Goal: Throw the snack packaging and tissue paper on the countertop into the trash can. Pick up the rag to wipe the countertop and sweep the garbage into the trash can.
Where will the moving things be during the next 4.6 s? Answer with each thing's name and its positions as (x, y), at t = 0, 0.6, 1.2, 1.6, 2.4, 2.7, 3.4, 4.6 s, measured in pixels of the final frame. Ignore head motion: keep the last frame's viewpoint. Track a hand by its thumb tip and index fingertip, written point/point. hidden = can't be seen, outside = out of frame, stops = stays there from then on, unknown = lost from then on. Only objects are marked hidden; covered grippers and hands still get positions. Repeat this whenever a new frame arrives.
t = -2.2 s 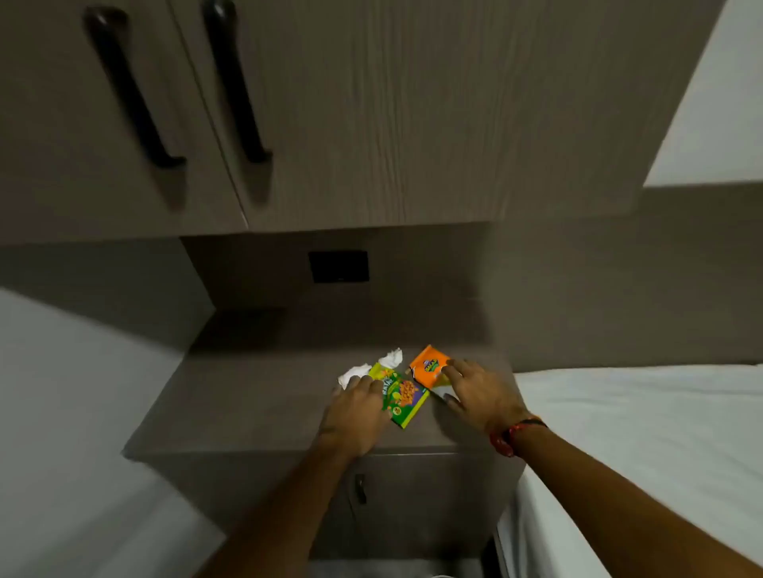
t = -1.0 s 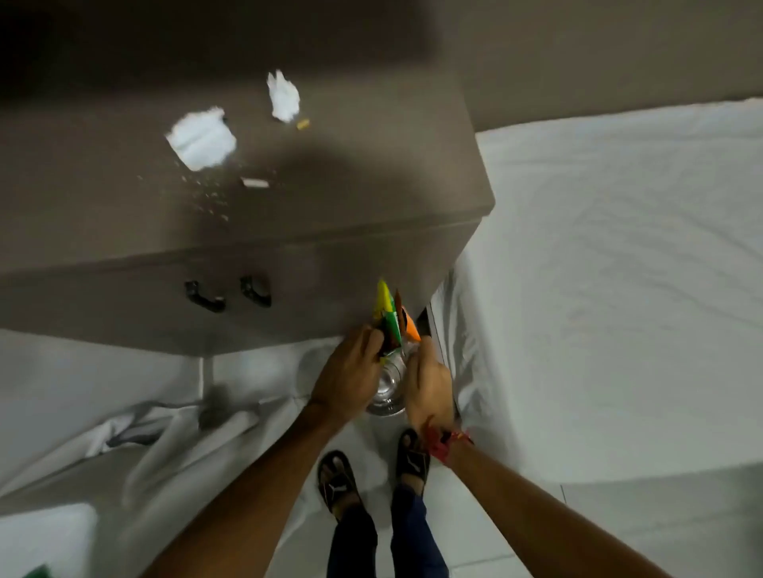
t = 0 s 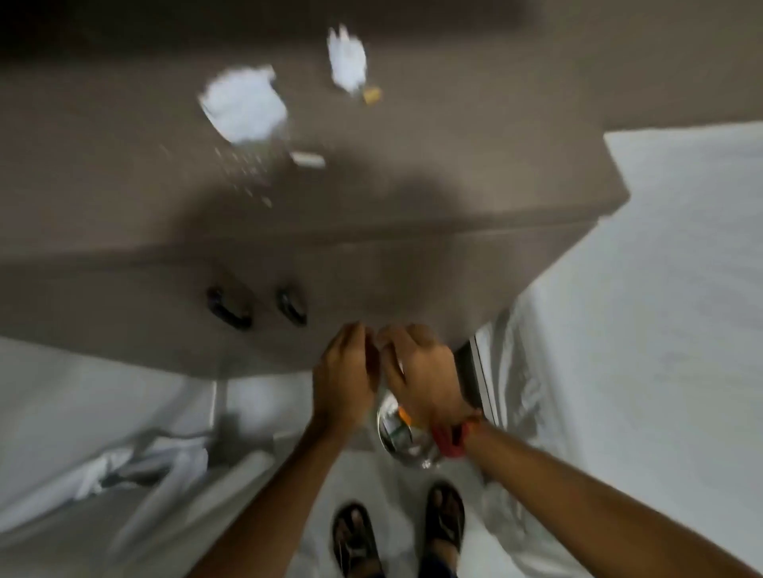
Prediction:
larger white tissue: (243, 104) (267, 107) (420, 282) (412, 417) hidden hidden hidden hidden
small crumpled white tissue: (347, 60) (329, 71) (426, 226) (442, 416) hidden hidden hidden hidden
small white stick-shaped scrap: (308, 158) (308, 158) (308, 158) (311, 162) (318, 169) (332, 159) hidden hidden
left hand: (377, 350)/(376, 337) (265, 109)/(238, 85) (418, 294)/(410, 297) (408, 422)/(405, 423) (302, 160)/(300, 130) (300, 152)/(300, 142) (381, 216)/(387, 221) (248, 408)/(239, 395)
right hand: (385, 344)/(379, 338) (337, 61)/(332, 57) (427, 220)/(430, 215) (443, 418)/(444, 418) (383, 122)/(371, 119) (360, 102)/(331, 95) (427, 257)/(424, 258) (297, 425)/(285, 394)

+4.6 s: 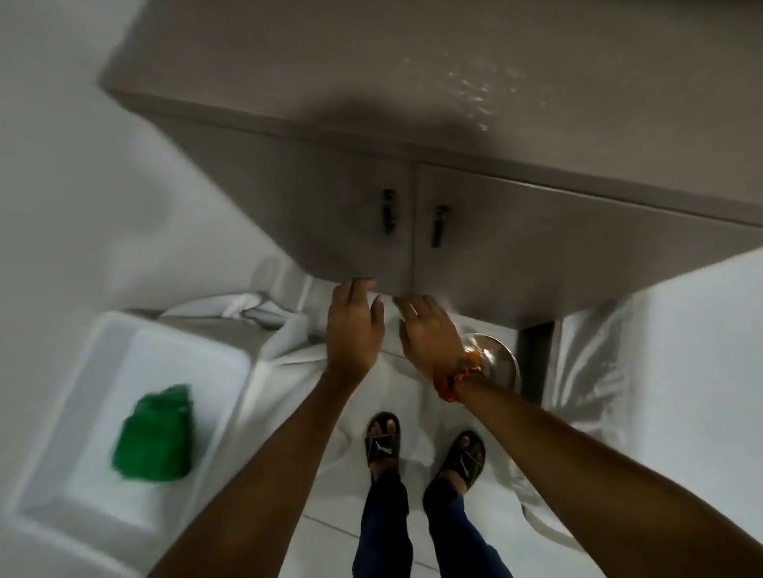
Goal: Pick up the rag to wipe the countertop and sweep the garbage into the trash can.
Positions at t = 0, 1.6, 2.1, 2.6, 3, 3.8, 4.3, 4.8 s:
green rag: (156, 435) (413, 346) (421, 368) (442, 313) (511, 71) (481, 23) (611, 150) (559, 305)
round metal trash can: (489, 366) (489, 366) (476, 368) (484, 356) (526, 324) (528, 298) (513, 301) (518, 298)
left hand: (379, 296)/(372, 284) (407, 374)/(419, 331) (410, 390)/(427, 354) (417, 349)/(436, 301) (432, 150)/(486, 57) (489, 56)/(487, 20) (602, 171)/(618, 155) (509, 289)/(579, 266)
right hand: (404, 326)/(400, 299) (466, 382)/(476, 350) (451, 395)/(451, 390) (488, 429)/(498, 423) (547, 396)/(536, 369) (548, 386)/(544, 376) (553, 401)/(529, 369) (547, 387)/(540, 376)

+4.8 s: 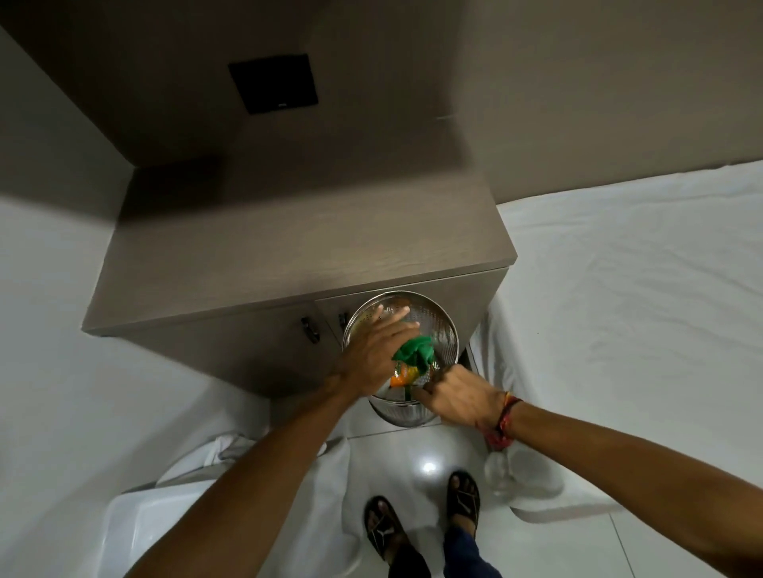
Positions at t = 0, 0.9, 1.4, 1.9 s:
green rag: (412, 352) outside outside hidden
round metal trash can: (402, 354) (348, 423) (360, 410) (416, 406)
left hand: (392, 352)/(420, 325) outside/(156, 571) (343, 460)/(343, 431) (399, 446)/(398, 447)
right hand: (436, 398)/(428, 394) (399, 462)/(360, 438) (383, 444)/(368, 430) (440, 468)/(438, 458)

